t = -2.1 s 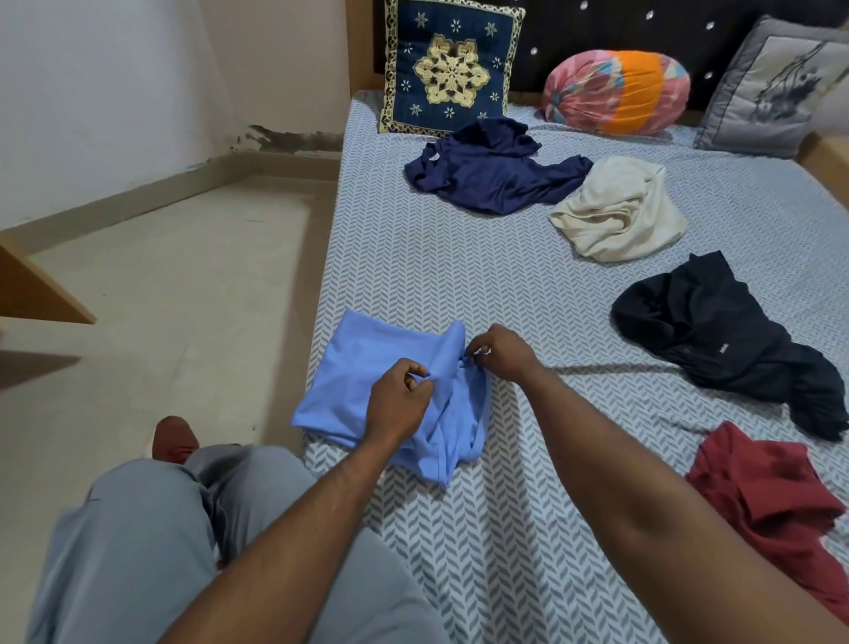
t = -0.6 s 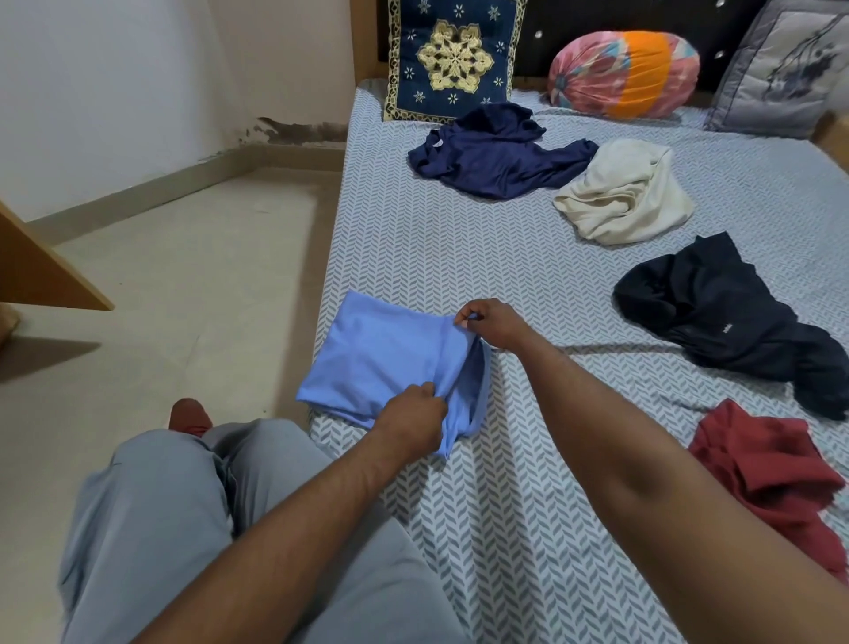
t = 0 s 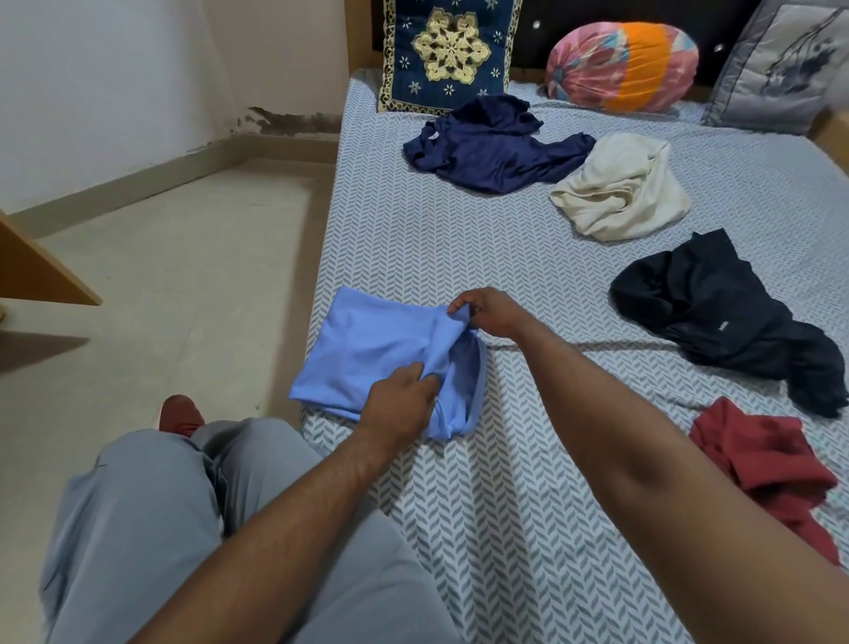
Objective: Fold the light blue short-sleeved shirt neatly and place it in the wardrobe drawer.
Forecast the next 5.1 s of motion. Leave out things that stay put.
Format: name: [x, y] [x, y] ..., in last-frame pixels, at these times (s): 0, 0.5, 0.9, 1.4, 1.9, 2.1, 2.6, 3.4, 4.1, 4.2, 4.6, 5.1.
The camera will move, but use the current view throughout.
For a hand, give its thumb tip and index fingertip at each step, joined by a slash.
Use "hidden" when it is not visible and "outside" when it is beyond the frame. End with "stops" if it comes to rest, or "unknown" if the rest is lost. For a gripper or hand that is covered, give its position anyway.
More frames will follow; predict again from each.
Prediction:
light blue polo shirt: [390, 360] [388, 358] [389, 359] [390, 359] [391, 360] [389, 358] [419, 365] [442, 416] [444, 422] [444, 426] [436, 425] [442, 418]
left hand: [422, 413]/[423, 402] [424, 417]/[422, 406] [428, 427]/[423, 422] [454, 442]/[439, 415] [431, 425]/[438, 418] [423, 413]/[429, 408] [357, 380]/[367, 365] [384, 385]/[364, 375] [382, 453]/[362, 420] [397, 417]/[392, 399] [406, 334]/[398, 325] [399, 330]/[400, 324]
right hand: [472, 323]/[454, 315] [475, 327]/[456, 323] [479, 329]/[458, 329] [465, 325]/[454, 326] [471, 329]/[461, 329] [476, 320]/[462, 327] [497, 328]/[489, 323] [501, 388]/[524, 395] [481, 420]/[505, 394] [444, 396]/[453, 361] [431, 390]/[435, 387] [452, 351]/[468, 350]

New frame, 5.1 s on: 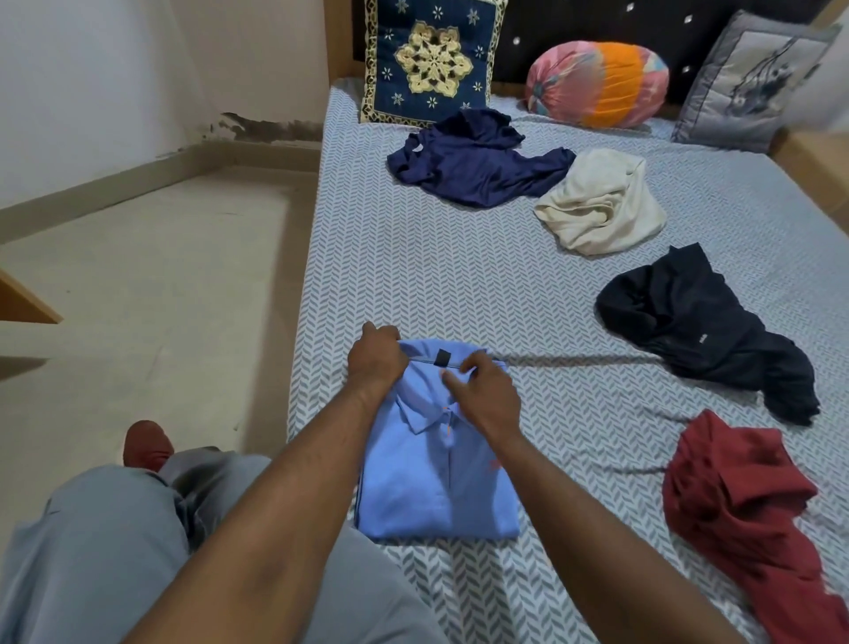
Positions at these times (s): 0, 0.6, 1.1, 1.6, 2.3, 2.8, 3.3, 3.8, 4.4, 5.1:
light blue polo shirt: [438, 442] [438, 442] [441, 441] [443, 452] [439, 444] [441, 444] [441, 442] [350, 379] outside hidden
left hand: [391, 352]/[391, 344] [388, 352]/[375, 352] [415, 487]/[424, 484] [401, 518]/[397, 523] [386, 382]/[373, 401] [399, 437]/[378, 377] [399, 451]/[389, 372] [293, 395]/[304, 316] outside unknown
right hand: [447, 373]/[463, 372] [507, 370]/[500, 379] [477, 481]/[463, 464] [477, 511]/[481, 507] [484, 387]/[496, 398] [484, 435]/[506, 382] [490, 440]/[489, 379] [414, 384]/[424, 319] outside unknown

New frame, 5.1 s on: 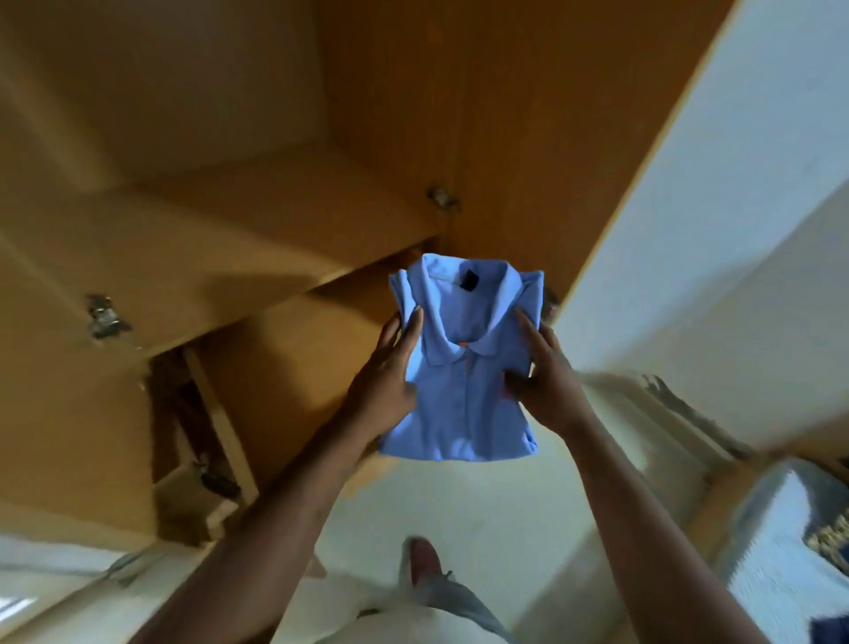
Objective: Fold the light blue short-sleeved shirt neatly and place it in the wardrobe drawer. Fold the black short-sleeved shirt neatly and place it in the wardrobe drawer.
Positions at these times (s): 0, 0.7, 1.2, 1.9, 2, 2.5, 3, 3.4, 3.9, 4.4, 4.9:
light blue polo shirt: [463, 361] [318, 376] [312, 397] [302, 396] [294, 401] [294, 401] hidden hidden hidden hidden hidden
left hand: [402, 381]/[412, 304] [280, 410]/[246, 361] [294, 442]/[269, 420] [322, 417]/[305, 406] [344, 395]/[334, 384] [498, 571]/[498, 570] outside outside outside outside outside
right hand: [513, 379]/[520, 308] [360, 357]/[337, 319] [354, 413]/[333, 374] [370, 391]/[358, 356] [384, 380]/[372, 355] [521, 574]/[521, 562] outside outside outside outside outside

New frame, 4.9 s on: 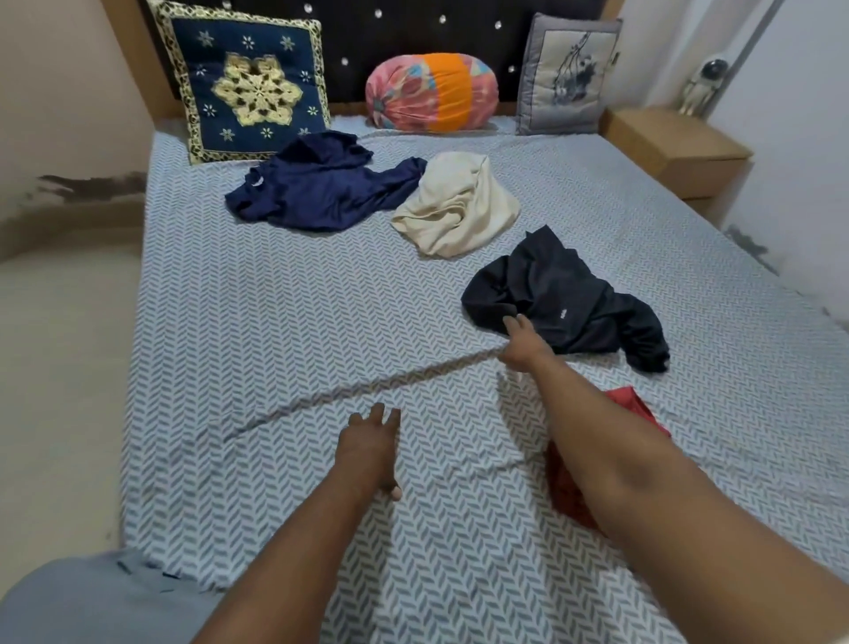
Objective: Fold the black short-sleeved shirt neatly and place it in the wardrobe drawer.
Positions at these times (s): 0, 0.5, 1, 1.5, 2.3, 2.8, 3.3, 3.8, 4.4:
black short-sleeved shirt: [560, 299] [551, 306] [466, 341] [185, 367] [326, 346] [318, 338] [341, 350] [359, 365] [359, 373]
left hand: [396, 494]/[392, 403] [383, 454]/[388, 387] [361, 437]/[310, 401] [100, 340]/[99, 356] [246, 462]/[237, 411] [217, 448]/[199, 417] [183, 446]/[191, 442] [195, 465]/[190, 442] [225, 396]/[191, 393]
right hand: [502, 354]/[508, 319] [468, 327]/[473, 316] [288, 390]/[304, 384] [18, 215]/[25, 170] [433, 374]/[450, 368] [325, 381]/[333, 362] [528, 379]/[547, 374] [425, 401]/[439, 376] [344, 485]/[325, 472]

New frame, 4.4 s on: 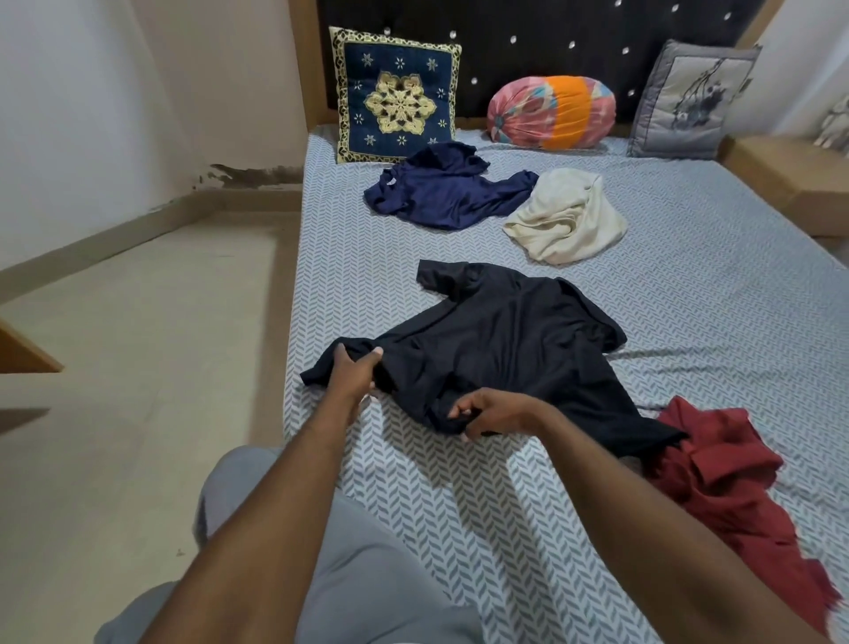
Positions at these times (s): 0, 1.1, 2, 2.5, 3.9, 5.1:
black short-sleeved shirt: [494, 351] [493, 369] [491, 364] [490, 363] [496, 350] [470, 60]
left hand: [379, 352]/[347, 347] [398, 438]/[382, 419] [393, 421]/[349, 433] [355, 412]/[342, 397] [347, 388]/[342, 375] outside
right hand: [467, 444]/[454, 430] [425, 471]/[412, 453] [412, 442]/[412, 412] [419, 424]/[415, 397] [561, 376]/[580, 387] [624, 12]/outside

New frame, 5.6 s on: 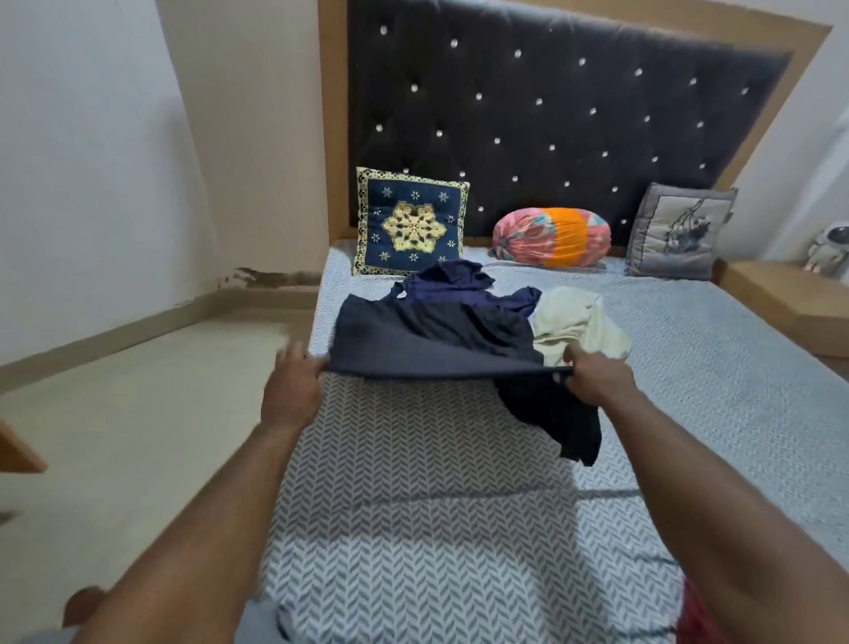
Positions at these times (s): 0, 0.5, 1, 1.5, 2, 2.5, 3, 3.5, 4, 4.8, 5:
black short-sleeved shirt: [451, 345] [440, 433] [444, 512] [454, 507] [456, 488] [461, 487] [451, 485] [452, 474] [468, 480] [460, 501] [463, 515]
left hand: [319, 376]/[330, 367] [285, 539]/[300, 529] [297, 632]/[303, 611] [396, 594]/[386, 555] [443, 543]/[427, 498] [447, 521]/[444, 438] [438, 513]/[448, 428] [442, 517]/[436, 442] [449, 613]/[434, 575] [322, 629]/[337, 598] outside/[325, 637]
right hand: [564, 379]/[574, 364] [580, 518]/[572, 484] [649, 602]/[642, 577] [631, 588]/[638, 577] [628, 528]/[626, 535] [635, 466]/[632, 467] [590, 405]/[591, 408] [608, 489]/[625, 517] [640, 567]/[653, 571] [593, 617]/[585, 586] outside/[595, 643]

